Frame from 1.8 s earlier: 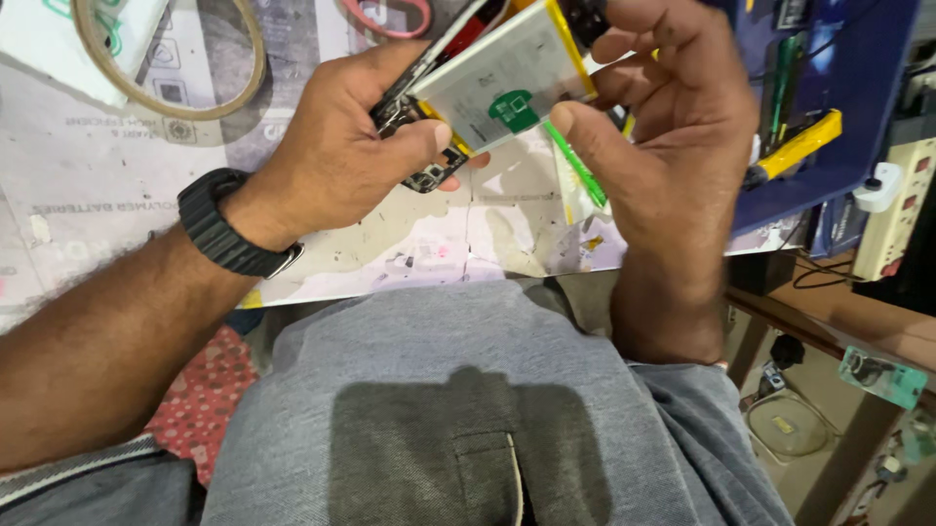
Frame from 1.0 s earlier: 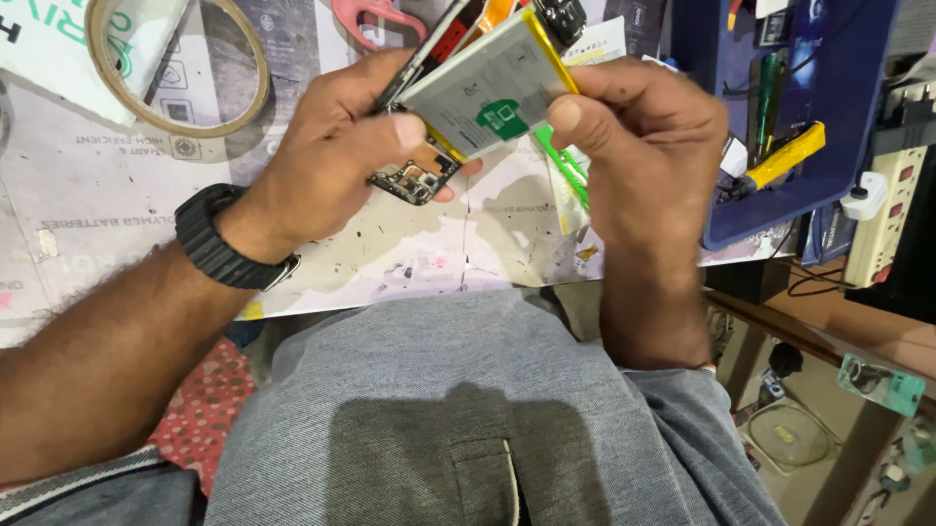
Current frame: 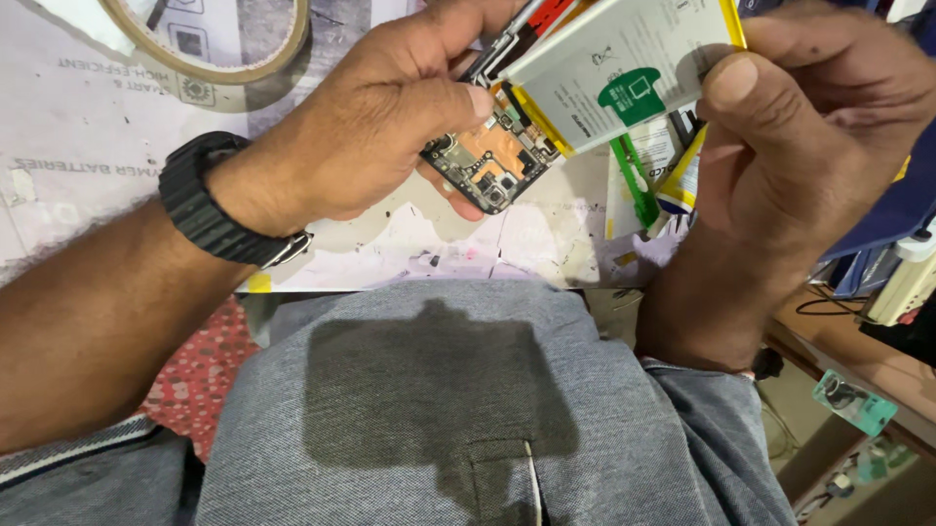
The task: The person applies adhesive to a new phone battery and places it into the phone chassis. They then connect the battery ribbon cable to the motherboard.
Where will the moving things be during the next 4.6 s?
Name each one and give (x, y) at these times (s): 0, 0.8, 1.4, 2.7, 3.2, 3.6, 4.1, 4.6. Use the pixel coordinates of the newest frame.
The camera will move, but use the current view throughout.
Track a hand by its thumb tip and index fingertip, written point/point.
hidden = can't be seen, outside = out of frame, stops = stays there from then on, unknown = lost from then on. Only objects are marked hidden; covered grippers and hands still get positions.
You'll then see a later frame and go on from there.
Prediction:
white phone battery with yellow edges: (622, 63) (580, 81) (574, 82) (574, 71) (571, 70) (568, 70) (568, 76) (560, 77)
open black phone chassis: (546, 77) (531, 96) (520, 99) (532, 90) stops
left hand: (473, 109)/(536, 8) (461, 140)/(544, 40) (462, 133)/(541, 25) (458, 119)/(534, 25) (457, 120)/(535, 42) (463, 120)/(534, 29) (471, 117)/(532, 39) (462, 120)/(521, 40)
right hand: (735, 67)/(748, 59) (684, 91)/(691, 67) (669, 92)/(680, 78) (679, 88)/(686, 74) (668, 87)/(678, 73) (665, 85)/(679, 71) (665, 94)/(683, 67) (660, 102)/(684, 74)

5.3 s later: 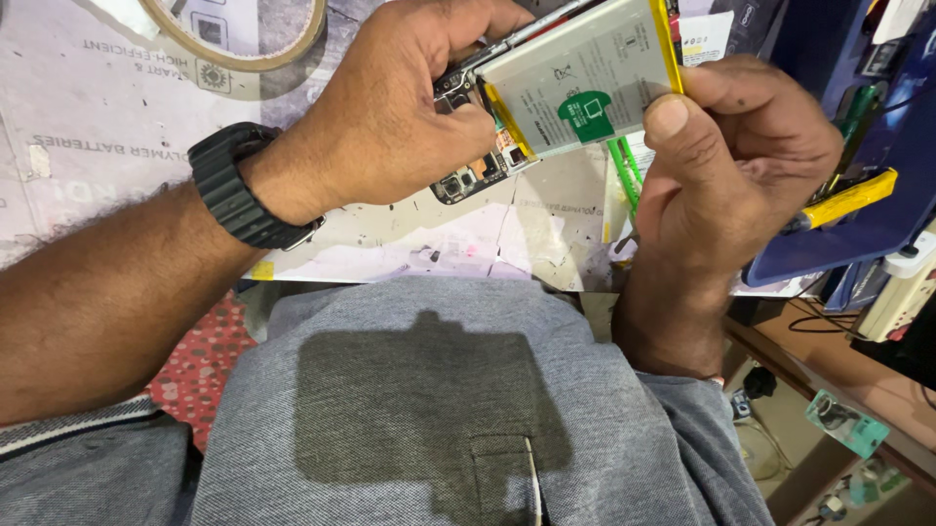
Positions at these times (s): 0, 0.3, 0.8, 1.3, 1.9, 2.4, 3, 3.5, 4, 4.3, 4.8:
left hand: (485, 109)/(535, 57) (482, 113)/(528, 59) (478, 114)/(524, 63) (477, 112)/(524, 69) (473, 101)/(532, 70) (476, 120)/(524, 60) (480, 117)/(522, 69) (479, 117)/(521, 58) (469, 107)/(519, 75) (457, 104)/(521, 82) (462, 105)/(523, 82)
right hand: (671, 107)/(686, 91) (670, 112)/(688, 86) (659, 110)/(677, 85) (663, 113)/(681, 88) (663, 108)/(679, 88) (659, 110)/(680, 86) (651, 113)/(674, 89) (650, 111)/(674, 87) (653, 113)/(676, 89) (658, 111)/(675, 87) (661, 114)/(676, 89)

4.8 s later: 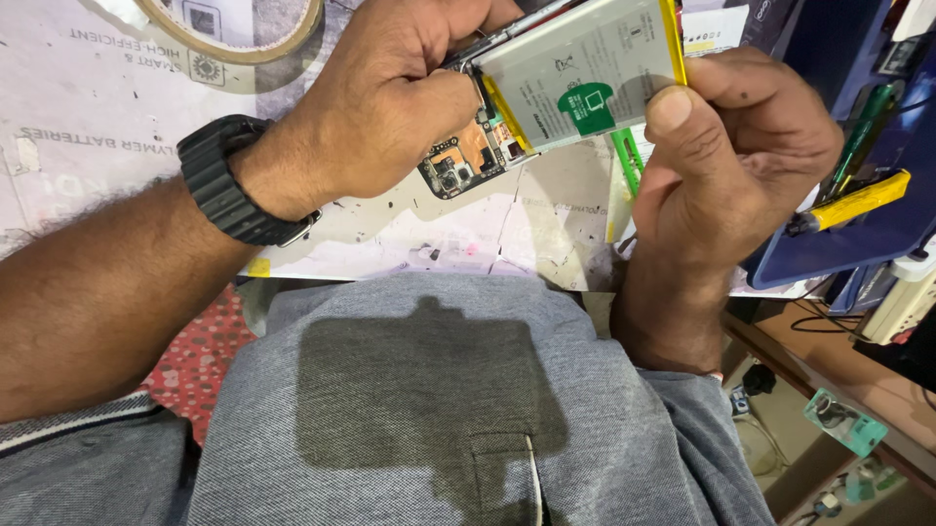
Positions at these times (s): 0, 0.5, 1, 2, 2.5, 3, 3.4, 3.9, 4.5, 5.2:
left hand: (467, 93)/(532, 70) (480, 98)/(521, 68) (484, 110)/(525, 66) (488, 101)/(534, 47) (490, 110)/(517, 72) (489, 111)/(515, 78) (486, 109)/(514, 76) stops
right hand: (678, 105)/(693, 79) (673, 101)/(691, 76) (673, 104)/(692, 79) (666, 98)/(691, 74) (662, 103)/(684, 87) (657, 109)/(676, 93) (653, 103)/(671, 96) (659, 99)/(679, 88) (657, 101)/(682, 84) (656, 105)/(676, 88)

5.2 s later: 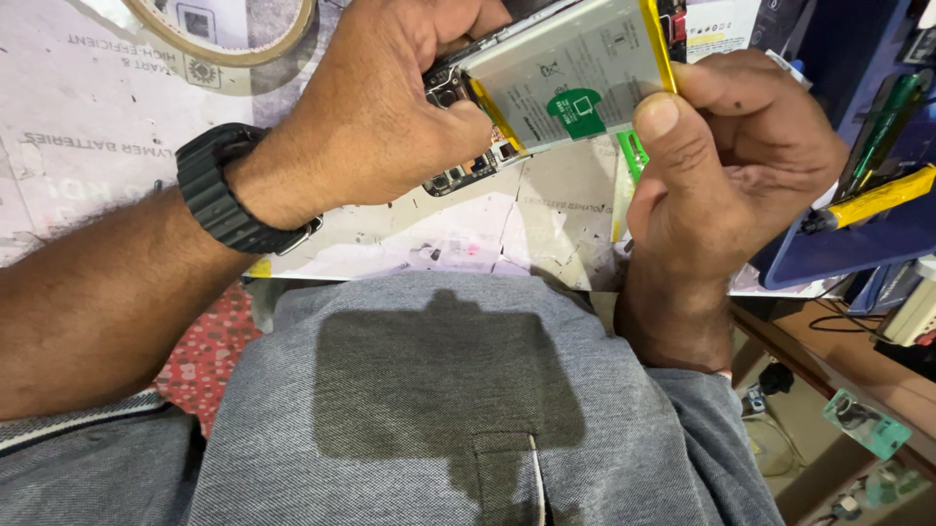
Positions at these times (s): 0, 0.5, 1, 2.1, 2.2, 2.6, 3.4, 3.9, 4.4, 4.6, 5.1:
white phone battery with yellow edges: (567, 75) (567, 74) (576, 74) (580, 63) (580, 59) (576, 63) (572, 80) (569, 108) (571, 58) (558, 63) (530, 122)
open black phone chassis: (553, 80) (552, 78) (550, 85) (547, 70) (547, 67) (547, 73) (552, 90) (538, 115) (560, 26) (553, 28) (532, 70)
left hand: (480, 111)/(509, 78) (478, 110)/(510, 76) (470, 97)/(512, 79) (478, 97)/(507, 67) (482, 90)/(509, 72) (463, 82)/(510, 77) (467, 91)/(513, 80) (479, 49)/(527, 76) (529, 110)/(501, 39) (529, 95)/(521, 12) (519, 119)/(539, 32)
right hand: (658, 107)/(678, 89) (656, 109)/(673, 100) (667, 105)/(687, 88) (670, 95)/(689, 72) (664, 91)/(684, 68) (653, 85)/(686, 53) (624, 86)/(707, 29) (614, 124)/outside (563, 130)/(634, 56) (555, 147)/(605, 39) (548, 155)/(544, 117)

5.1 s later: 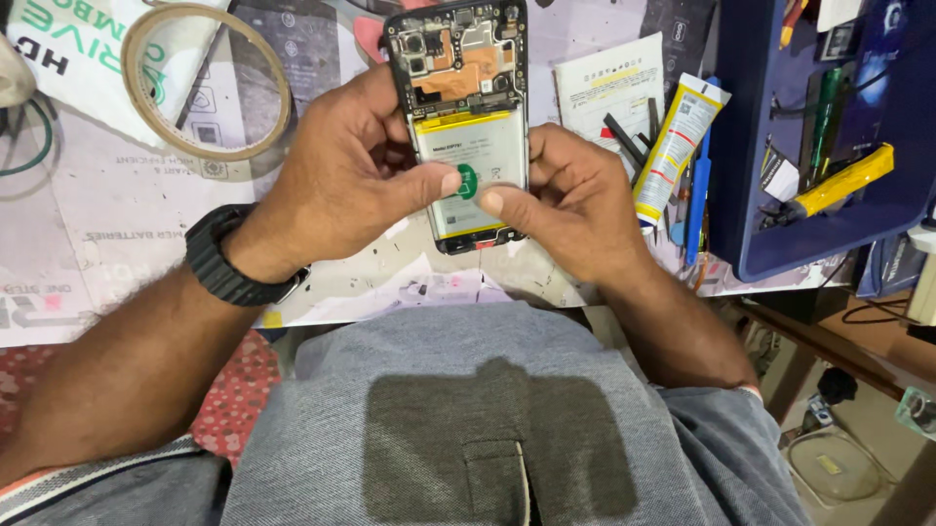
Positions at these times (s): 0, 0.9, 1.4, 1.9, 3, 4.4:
white phone battery with yellow edges: (471, 175) (493, 148) (487, 149) (484, 149) (481, 179) (488, 182)
open black phone chassis: (464, 134) (493, 137) (487, 137) (486, 133) (490, 141) (501, 146)
left hand: (457, 175)/(460, 106) (475, 191)/(476, 131) (471, 185)/(433, 143) (472, 187)/(470, 136) (476, 177)/(493, 108) (486, 192)/(486, 134)
right hand: (494, 199)/(488, 168) (511, 179)/(509, 152) (506, 194)/(503, 148) (508, 196)/(503, 153) (517, 143)/(514, 122) (524, 146)/(514, 118)

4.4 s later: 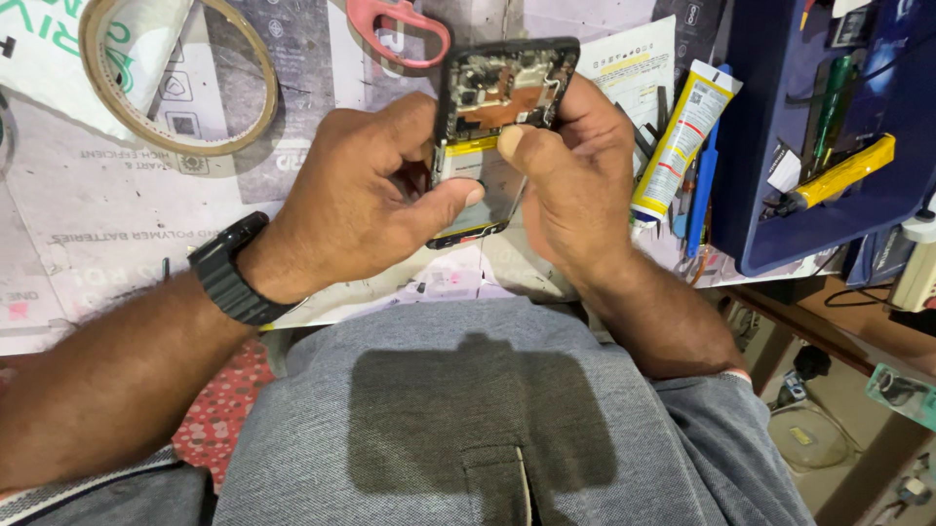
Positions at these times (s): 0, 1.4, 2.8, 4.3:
white phone battery with yellow edges: (477, 184) (436, 213) (432, 219) (448, 202)
open black phone chassis: (490, 143) (431, 172) (422, 177) (452, 161)
left hand: (474, 195)/(474, 132) (425, 138)/(377, 43) (421, 132)/(381, 42) (445, 179)/(443, 95)
right hand: (516, 142)/(504, 111) (441, 195)/(441, 160) (435, 201)/(435, 166) (476, 154)/(471, 125)

